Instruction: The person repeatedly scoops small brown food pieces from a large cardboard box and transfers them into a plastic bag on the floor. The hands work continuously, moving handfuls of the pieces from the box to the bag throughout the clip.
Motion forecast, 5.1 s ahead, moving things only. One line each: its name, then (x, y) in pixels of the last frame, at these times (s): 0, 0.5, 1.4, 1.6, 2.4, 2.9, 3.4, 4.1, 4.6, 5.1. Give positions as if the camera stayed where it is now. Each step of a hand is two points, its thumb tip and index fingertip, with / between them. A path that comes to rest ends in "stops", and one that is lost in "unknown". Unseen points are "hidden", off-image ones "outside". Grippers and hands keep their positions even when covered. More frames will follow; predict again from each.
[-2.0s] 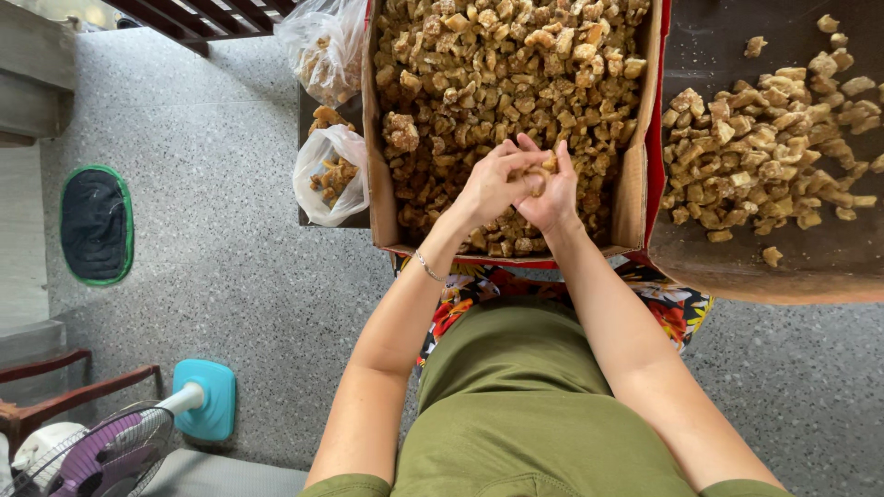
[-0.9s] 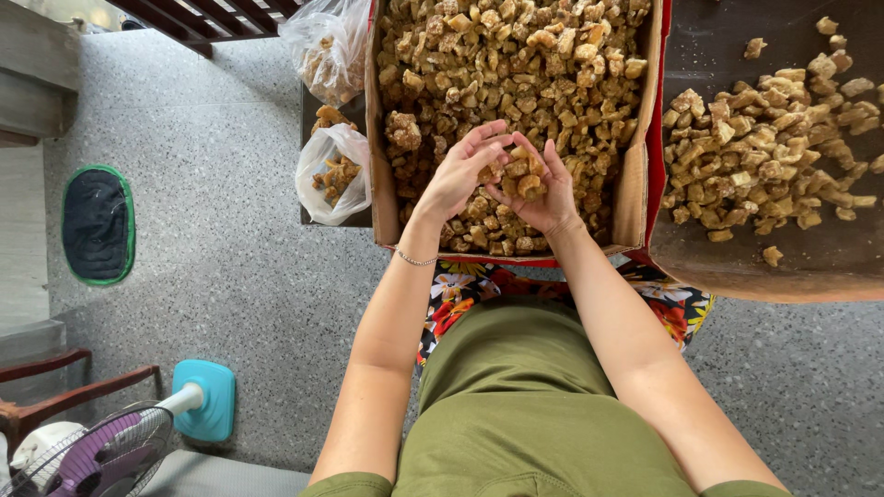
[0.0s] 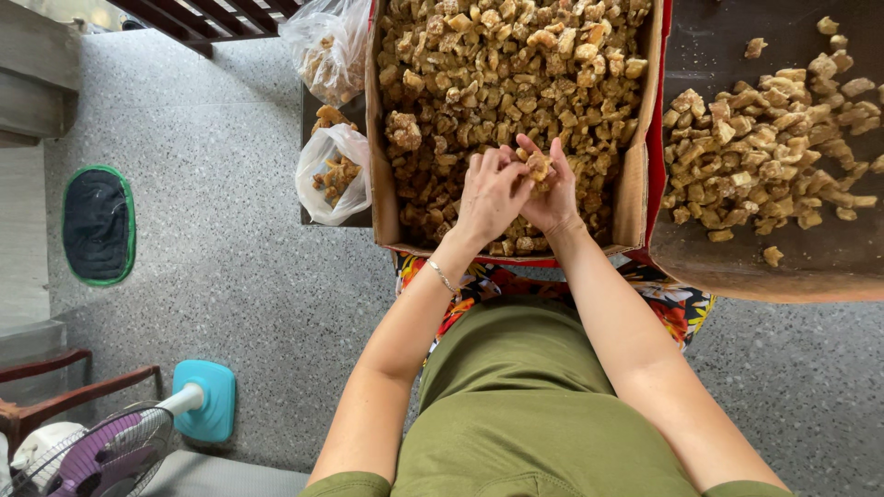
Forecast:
handful of brown food pieces: hidden hidden hidden hidden hidden (497, 179) (506, 185) (519, 178) stops
left hand: (531, 183)/(523, 170) (513, 162)/(504, 146) (540, 166)/(511, 105) (541, 184)/(522, 121) (492, 221)/(498, 195) (488, 150)/(500, 151) (495, 149)/(502, 130) (484, 190)/(482, 179) (488, 190)/(484, 169) (505, 175)/(497, 166)
right hand: (562, 138)/(520, 139) (554, 139)/(521, 138) (816, 99)/(868, 84) (707, 103)/(709, 96) (576, 145)/(569, 144) (523, 141)/(485, 148) (541, 142)/(511, 154) (542, 149)/(513, 144) (545, 148)/(518, 146) (527, 153)/(500, 157)

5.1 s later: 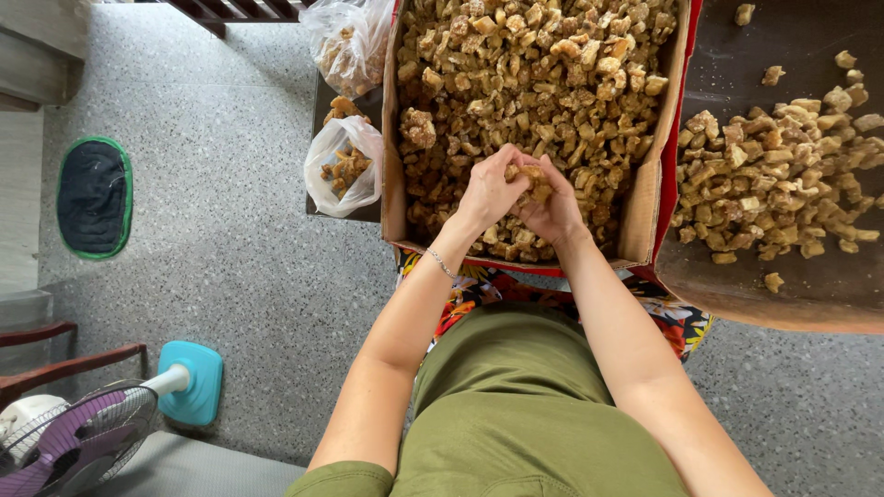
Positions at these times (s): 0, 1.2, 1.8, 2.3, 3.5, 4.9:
handful of brown food pieces: (533, 182) (755, 136) hidden hidden hidden hidden
handful of brown food pieces: hidden hidden (484, 180) (548, 178) (545, 180) (539, 189)
left hand: (524, 176)/(517, 166) (481, 242)/(446, 179) (497, 190)/(489, 160) (528, 137)/(522, 148) (532, 152)/(550, 132) (531, 164)/(536, 155)
right hand: (547, 156)/(520, 158) (809, 102)/(780, 103) (592, 130)/(576, 130) (579, 152)/(539, 145) (577, 155)/(536, 150) (562, 153)/(533, 158)

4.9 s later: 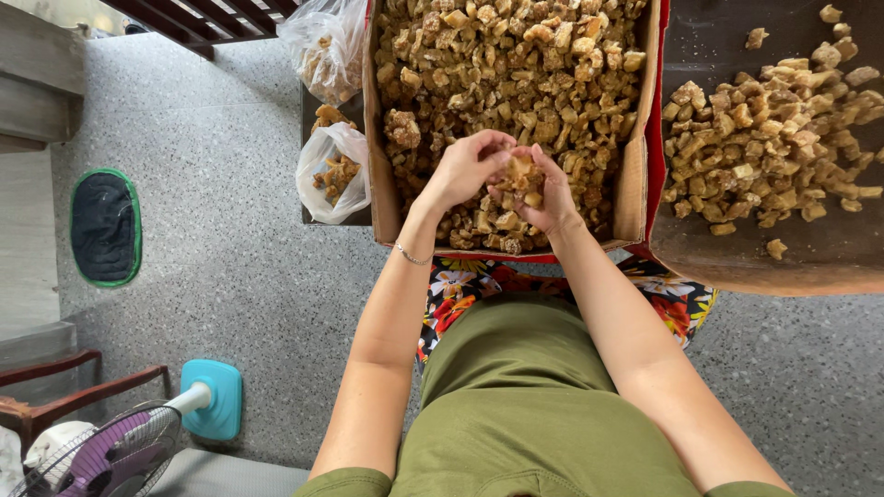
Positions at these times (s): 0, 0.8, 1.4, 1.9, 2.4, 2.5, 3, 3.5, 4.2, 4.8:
handful of brown food pieces: (518, 179) (518, 172) (536, 173) (526, 173) (559, 159) (590, 142) (549, 153) (559, 145) (568, 159) hidden
left hand: (506, 156)/(511, 146) (481, 139)/(490, 132) (524, 172)/(544, 137) (510, 152)/(506, 145) (487, 167)/(487, 152) (494, 164)/(497, 148) (519, 142)/(537, 156) (516, 147)/(527, 144) (528, 168)/(527, 138) (520, 175)/(500, 129)
right hand: (537, 141)/(510, 149) (529, 155)/(524, 147) (575, 133)/(516, 140) (572, 137)/(514, 132) (593, 122)/(566, 130) (640, 109)/(603, 112) (596, 126)/(559, 125) (601, 118)/(568, 122) (608, 119)/(578, 129) (840, 46)/(842, 49)

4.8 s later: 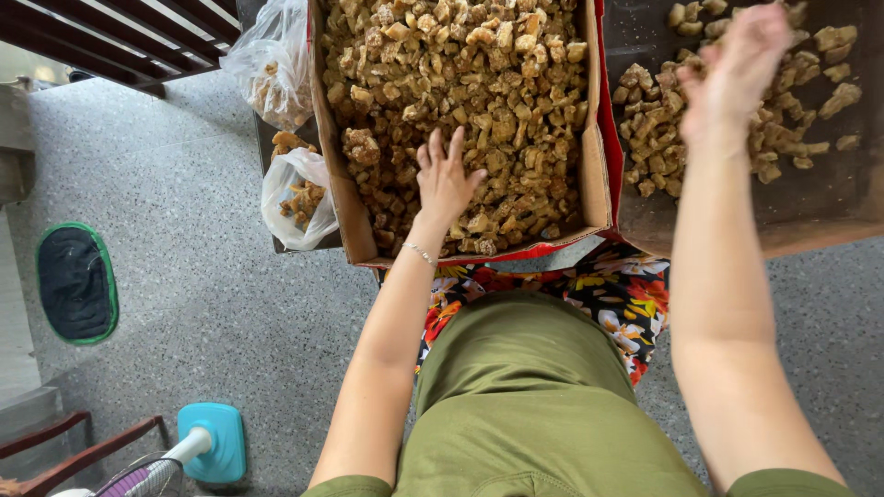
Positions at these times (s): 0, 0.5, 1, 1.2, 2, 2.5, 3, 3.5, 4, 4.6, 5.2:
handful of brown food pieces: hidden hidden (488, 161) (490, 176) (493, 164) (492, 172) (498, 172) (496, 180) (504, 163) (516, 162) (506, 168)
single brown food piece: hidden hidden hidden hidden hidden (480, 174) (281, 178) hidden hidden hidden hidden
left hand: (483, 175)/(456, 132) (465, 200)/(445, 179) (472, 126)/(489, 124) (485, 117)/(504, 127) (499, 187)/(479, 160) (493, 186)/(478, 165) (298, 171)/(279, 162) (296, 140)/(295, 119) (415, 157)/(413, 137) (461, 189)/(462, 179) (442, 206)/(440, 191)
right hand: (766, 9)/(770, 11) (521, 137)/(518, 133) (517, 131)/(469, 143) (511, 133)/(474, 136) (545, 125)/(476, 123) (529, 128)/(477, 132) (511, 137)/(490, 140) (509, 146)/(490, 147) (514, 141)/(506, 124) (556, 120)/(517, 119) (542, 124)/(497, 127)

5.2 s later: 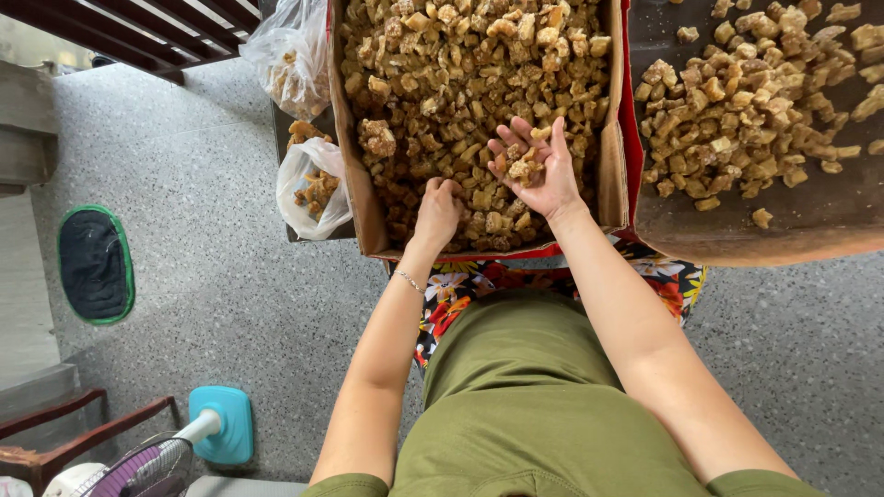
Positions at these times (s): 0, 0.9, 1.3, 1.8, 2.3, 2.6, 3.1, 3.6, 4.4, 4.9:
handful of brown food pieces: (525, 164) (521, 160) (555, 141) hidden hidden hidden hidden hidden hidden hidden
handful of brown food pieces: hidden hidden hidden hidden hidden (485, 196) (517, 154) (505, 152) (502, 170) (519, 141)
left hand: (458, 201)/(456, 186) (509, 141)/(525, 107) (482, 204)/(467, 164) (521, 240)/(502, 179) (475, 229)/(458, 187) (475, 219)/(476, 175) (475, 147)/(477, 134) (492, 151)/(489, 142) (492, 154)/(493, 160) (481, 143)/(487, 147)
right hand: (563, 121)/(518, 122) (549, 119)/(502, 124) (575, 113)/(562, 120) (736, 22)/outside (506, 233)/(503, 193) (496, 213)/(495, 185) (544, 131)/(512, 126) (536, 132)/(511, 125) (510, 151)/(496, 149) (541, 127)/(525, 122)

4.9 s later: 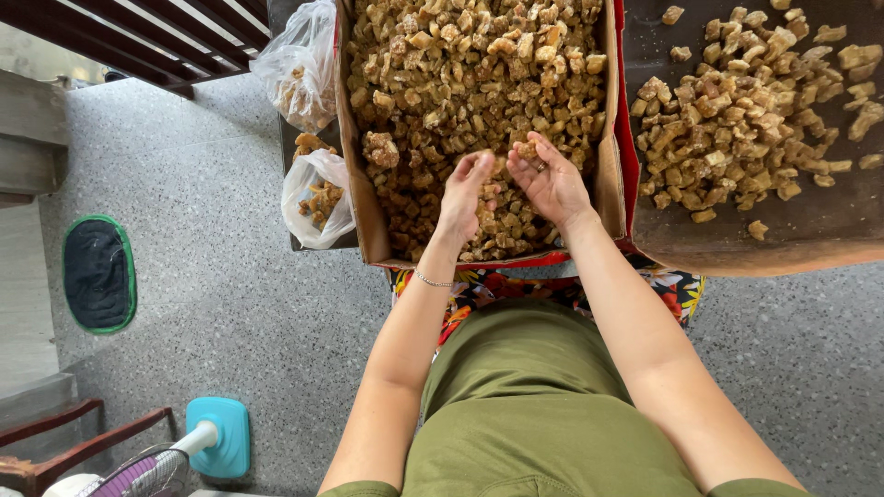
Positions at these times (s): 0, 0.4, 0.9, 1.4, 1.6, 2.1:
handful of brown food pieces: (524, 152) (520, 176) (496, 179) (513, 182) (521, 183) (540, 168)
left hand: (486, 154)/(492, 157) (496, 159)/(513, 152) (454, 129)/(486, 134) (471, 125)/(507, 125) (512, 141)/(536, 138) (473, 172)/(471, 155)
right hand: (544, 138)/(529, 133) (548, 138)/(512, 143) (531, 138)/(490, 156) (540, 135)/(495, 150) (537, 137)/(508, 144) (560, 132)/(537, 140)

